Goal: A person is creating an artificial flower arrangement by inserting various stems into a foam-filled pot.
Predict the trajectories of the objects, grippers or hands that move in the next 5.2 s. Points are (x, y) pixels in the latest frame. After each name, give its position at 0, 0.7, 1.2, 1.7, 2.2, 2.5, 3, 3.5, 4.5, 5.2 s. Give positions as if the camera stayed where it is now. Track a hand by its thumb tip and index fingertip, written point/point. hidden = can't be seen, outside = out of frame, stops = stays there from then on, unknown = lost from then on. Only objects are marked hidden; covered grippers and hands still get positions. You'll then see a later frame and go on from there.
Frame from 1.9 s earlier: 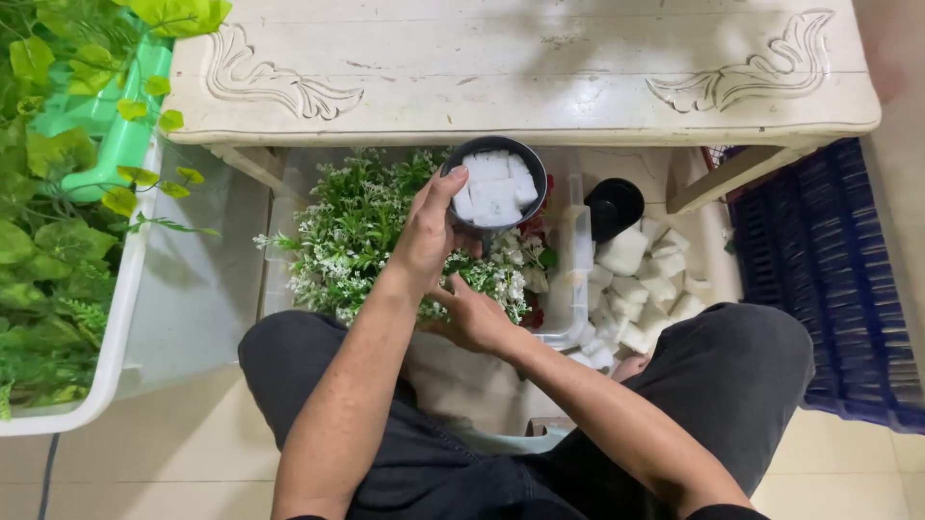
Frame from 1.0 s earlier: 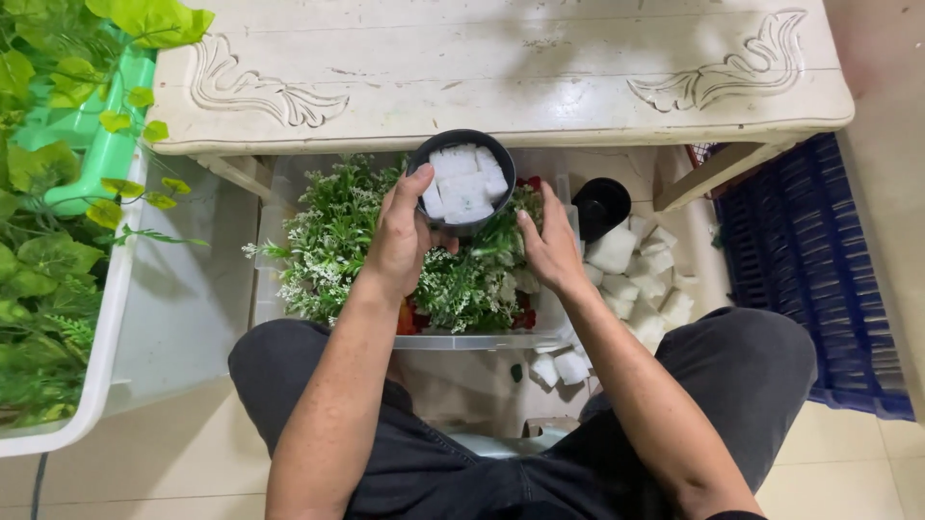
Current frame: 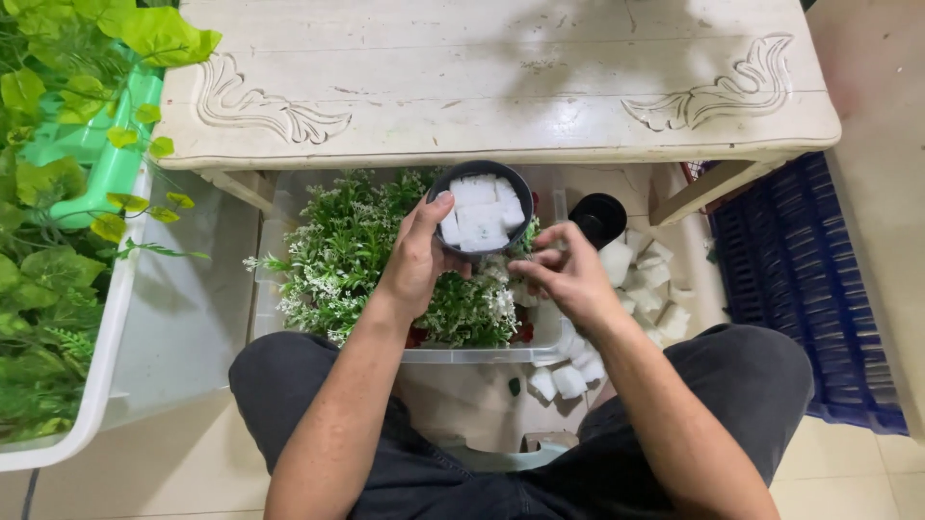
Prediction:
black pot filled with white foam: (480, 211) (524, 254) (541, 260) (547, 277) (554, 280) (552, 280) (551, 284) (549, 281) (541, 267) (534, 261)
green sprig with small white flowers: (513, 253) (615, 120) (611, 93) (652, 81) (653, 80) (627, 84) (605, 91) (592, 95) (564, 113) (549, 123)
left hand: (452, 187)/(480, 188) (506, 229)/(527, 225) (556, 307)/(546, 252) (569, 329)/(559, 263) (563, 330)/(568, 274) (563, 328)/(562, 272) (575, 334)/(558, 270) (572, 326)/(554, 272) (569, 311)/(550, 262) (566, 306)/(543, 252)
right hand: (517, 266)/(537, 242) (578, 207)/(575, 204) (580, 176)/(585, 149) (598, 156)/(596, 137) (603, 154)/(604, 132) (583, 162)/(584, 139) (575, 164)/(569, 145) (568, 168)/(556, 154) (550, 189)/(541, 176) (535, 206)/(527, 194)

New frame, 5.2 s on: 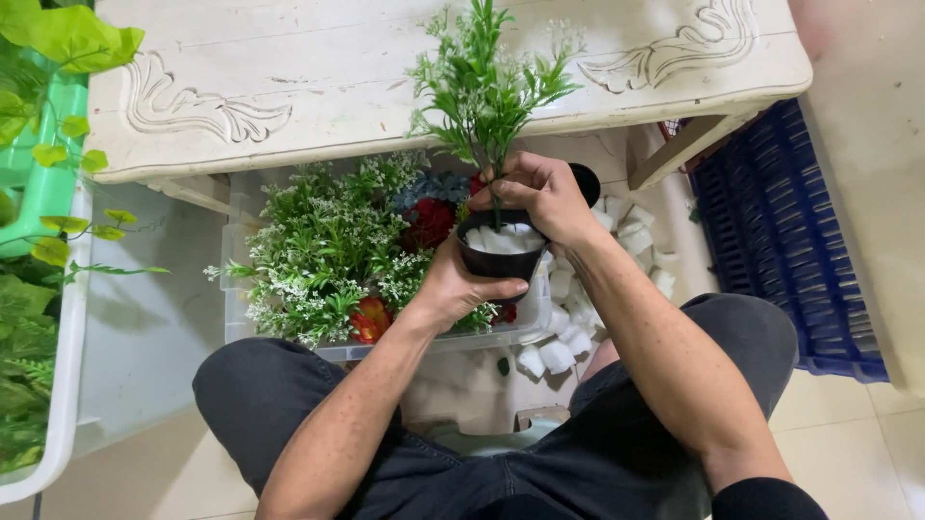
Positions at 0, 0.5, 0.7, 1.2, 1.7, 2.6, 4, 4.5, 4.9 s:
black pot filled with white foam: (502, 247) (502, 242) (503, 242) (501, 235) (504, 238) (506, 242) (506, 244) (486, 226) (421, 191)
green sprig with small white flowers: (490, 100) (502, 99) (499, 99) (492, 90) (497, 91) (513, 83) (495, 81) (488, 61) (384, 47)
left hand: (537, 291)/(511, 236) (537, 287)/(510, 237) (539, 288)/(508, 234) (532, 282)/(508, 220) (537, 288)/(514, 233) (529, 294)/(508, 236) (528, 303)/(517, 231) (512, 284)/(491, 213) (455, 244)/(430, 185)
right hand: (498, 187)/(488, 176) (498, 187)/(496, 180) (502, 188)/(495, 182) (494, 186)/(490, 178) (499, 180)/(507, 188) (492, 183)/(508, 182) (498, 182)/(488, 181) (524, 148)/(506, 138) (433, 297)/(420, 275)

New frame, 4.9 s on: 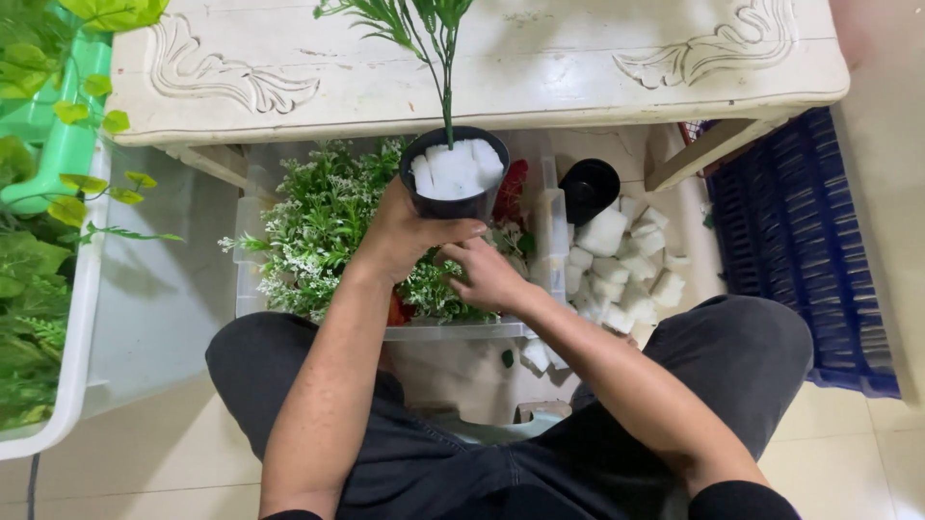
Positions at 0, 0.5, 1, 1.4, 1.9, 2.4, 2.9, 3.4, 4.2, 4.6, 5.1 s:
black pot filled with white foam: (454, 173) (448, 174) (446, 168) (451, 175) (456, 175) (480, 188) (508, 209) (507, 201) (512, 224) (527, 229) (523, 229)
green sprig with small white flowers: (432, 22) (424, 17) (425, 23) (429, 17) outside outside (458, 25) (401, 59) (500, 122) (565, 127) (555, 116)
green sprig with small white flowers: (462, 282) (461, 283) (472, 261) (485, 249) (510, 221) (701, 54) (716, 44) (740, 23) (775, 18) (799, 15) (721, 23)
left hand: (483, 230)/(462, 168) (484, 235)/(456, 168) (487, 224)/(457, 154) (487, 233)/(459, 160) (493, 236)/(470, 163) (519, 250)/(490, 177) (534, 260)/(497, 175) (530, 255)/(497, 175) (556, 263)/(511, 207) (556, 275)/(519, 198) (557, 272)/(525, 203)
right hand: (449, 282)/(438, 259) (448, 273)/(449, 277) (507, 208)/(507, 198) (457, 282)/(449, 255) (548, 244)/(531, 228) (640, 158)/(660, 119) (625, 154)/(640, 123) (629, 151)/(633, 112) (636, 138)/(647, 100) (651, 132)/(675, 86) (621, 161)/(608, 173)

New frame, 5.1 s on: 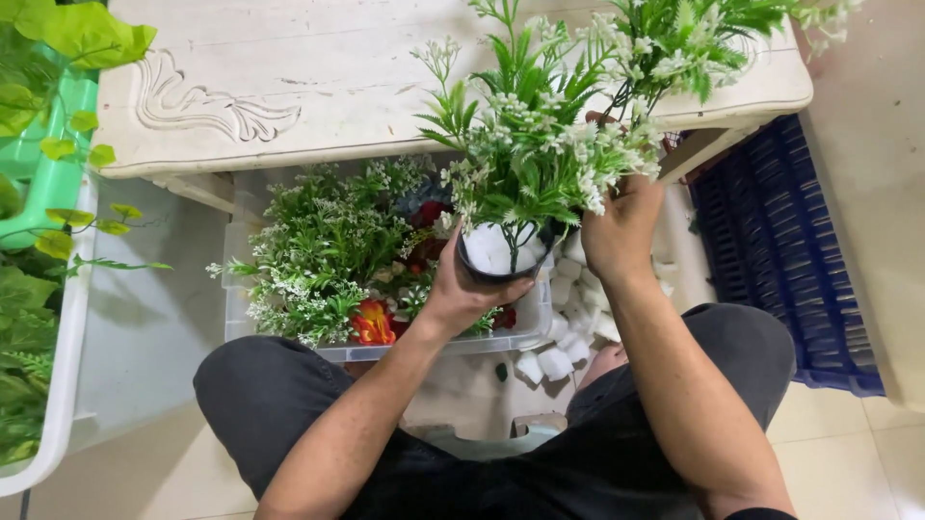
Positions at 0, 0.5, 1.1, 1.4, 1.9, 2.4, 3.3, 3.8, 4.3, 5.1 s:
black pot filled with white foam: (504, 248) (506, 249) (502, 245) (499, 241) (495, 242) (498, 244) (490, 241) (484, 231) (483, 222) (506, 241)
green sprig with small white flowers: (528, 137) (531, 137) (516, 131) (508, 125) (503, 120) (513, 121) (506, 118) (506, 109) (478, 56) (434, 87)
green sprig with small white flowers: (679, 43) (659, 51) (623, 63) (600, 71) (580, 73) (590, 79) (572, 86) (578, 69) (587, 74) (568, 72)
left hand: (539, 290)/(505, 222) (538, 289)/(504, 220) (542, 283)/(503, 220) (537, 280)/(499, 217) (529, 283)/(492, 219) (536, 284)/(496, 220) (523, 280)/(486, 219) (530, 271)/(481, 203) (520, 262)/(452, 202) (520, 285)/(482, 192)
right hand: (595, 178)/(584, 190) (587, 180)/(577, 162) (570, 174)/(562, 177) (558, 181)/(559, 192) (542, 193)/(552, 206) (563, 187)/(573, 203) (535, 195)/(551, 210) (524, 203)/(535, 189) (525, 208)/(522, 176) (531, 187)/(511, 162)

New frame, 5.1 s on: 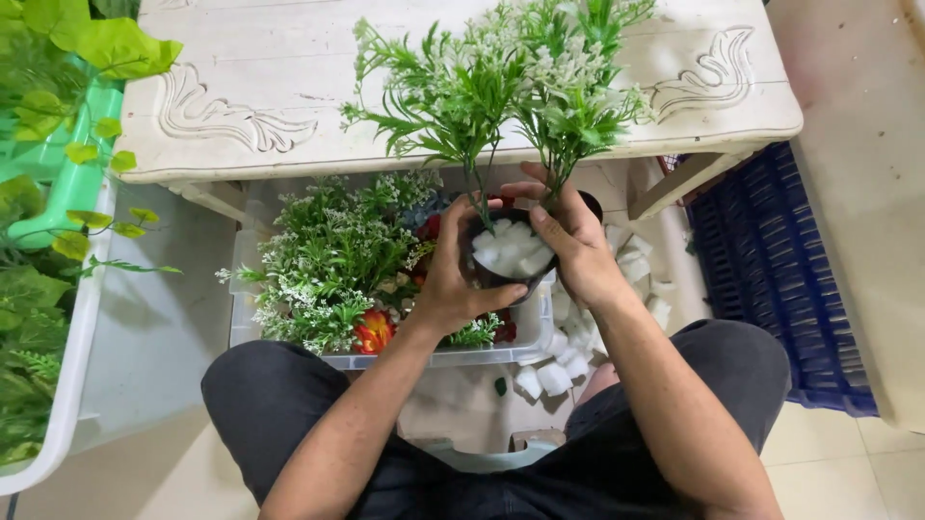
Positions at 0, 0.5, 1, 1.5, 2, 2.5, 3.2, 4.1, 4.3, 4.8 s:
black pot filled with white foam: (512, 250) (509, 250) (472, 225) (464, 223) (447, 216) (449, 216) (440, 209) (441, 214) (442, 214) (418, 203)
green sprig with small white flowers: (448, 104) (424, 138) (356, 116) (359, 118) (308, 118) (311, 118) (295, 109) (306, 104) (311, 100) (263, 102)
green sprig with small white flowers: (574, 94) (557, 97) (496, 82) (488, 81) (452, 66) (453, 72) (437, 61) (437, 37) (441, 39) (399, 25)
green sprig with long leaves and white flowers: hidden hidden hidden (471, 307) (472, 287) (480, 293) (479, 298) (497, 250) (504, 255) (527, 191)
left hand: (525, 292)/(490, 204) (538, 287)/(494, 199) (510, 264)/(452, 185) (503, 260)/(441, 183) (499, 247)/(429, 176) (499, 250)/(429, 181) (492, 245)/(422, 174) (488, 245)/(423, 197) (491, 248)/(426, 198) (467, 228)/(397, 187)
right hand: (537, 199)/(518, 176) (536, 198)/(516, 167) (510, 215)/(492, 201) (452, 317)/(445, 290) (478, 271)/(464, 237) (450, 333)/(427, 306) (501, 289)/(493, 270) (533, 231)/(523, 249) (532, 225)/(525, 225) (623, 255)/(566, 236)

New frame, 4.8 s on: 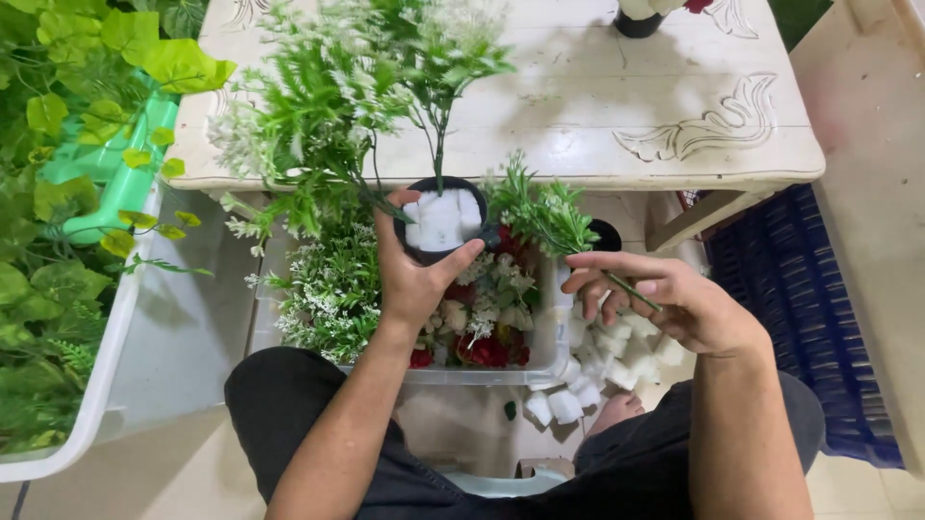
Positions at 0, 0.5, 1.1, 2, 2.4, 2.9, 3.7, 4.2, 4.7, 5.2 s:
black pot filled with white foam: (442, 221) (465, 236) (504, 260) (530, 284) (531, 291) (530, 287) (520, 282) (519, 282) (518, 281) (511, 275)
green sprig with small white flowers: (311, 123) (347, 139) (413, 168) (453, 178) (456, 167) (460, 162) (453, 163) (454, 165) (457, 165) (442, 159)
green sprig with small white flowers: (438, 61) (455, 69) (512, 104) (541, 125) (542, 135) (543, 135) (532, 134) (531, 131) (529, 131) (517, 125)
green sprig with long leaves and white flowers: (546, 217) (588, 112) (711, 118) (704, 123) (680, 123) (661, 129) (637, 129) (637, 137) (628, 139) (612, 142)
left hand: (487, 248)/(424, 205) (514, 262)/(453, 214) (539, 302)/(493, 224) (556, 328)/(519, 248) (557, 329)/(532, 267) (555, 325)/(530, 262) (547, 319)/(522, 258) (541, 317)/(514, 260) (542, 312)/(513, 257) (545, 309)/(510, 248)
right hand: (635, 282)/(581, 261) (600, 234)/(618, 191) (627, 208)/(641, 193) (619, 201)/(632, 188) (610, 202)/(620, 192) (598, 206)/(602, 203) (581, 218)/(580, 208) (576, 223)/(569, 218) (572, 230)/(568, 222) (557, 234)/(549, 228)

